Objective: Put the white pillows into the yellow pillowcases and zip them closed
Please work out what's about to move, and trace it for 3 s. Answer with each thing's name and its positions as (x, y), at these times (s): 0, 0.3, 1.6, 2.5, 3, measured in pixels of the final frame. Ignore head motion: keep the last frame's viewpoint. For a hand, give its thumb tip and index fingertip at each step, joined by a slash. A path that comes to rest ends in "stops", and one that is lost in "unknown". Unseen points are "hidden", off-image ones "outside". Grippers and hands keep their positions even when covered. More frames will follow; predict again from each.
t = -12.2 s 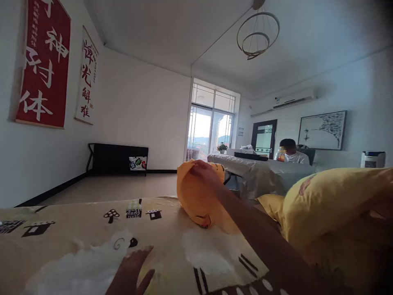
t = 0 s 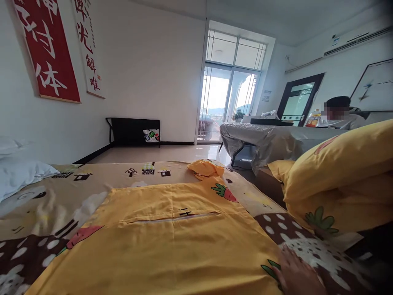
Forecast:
empty yellow carrot-print pillowcase: (169, 242) (170, 240) (167, 221) (172, 222) (167, 220)
right hand: (268, 262)/(266, 248) (179, 226)/(179, 212) (191, 186)/(190, 179) (215, 193)/(218, 186) (184, 198)/(180, 192)

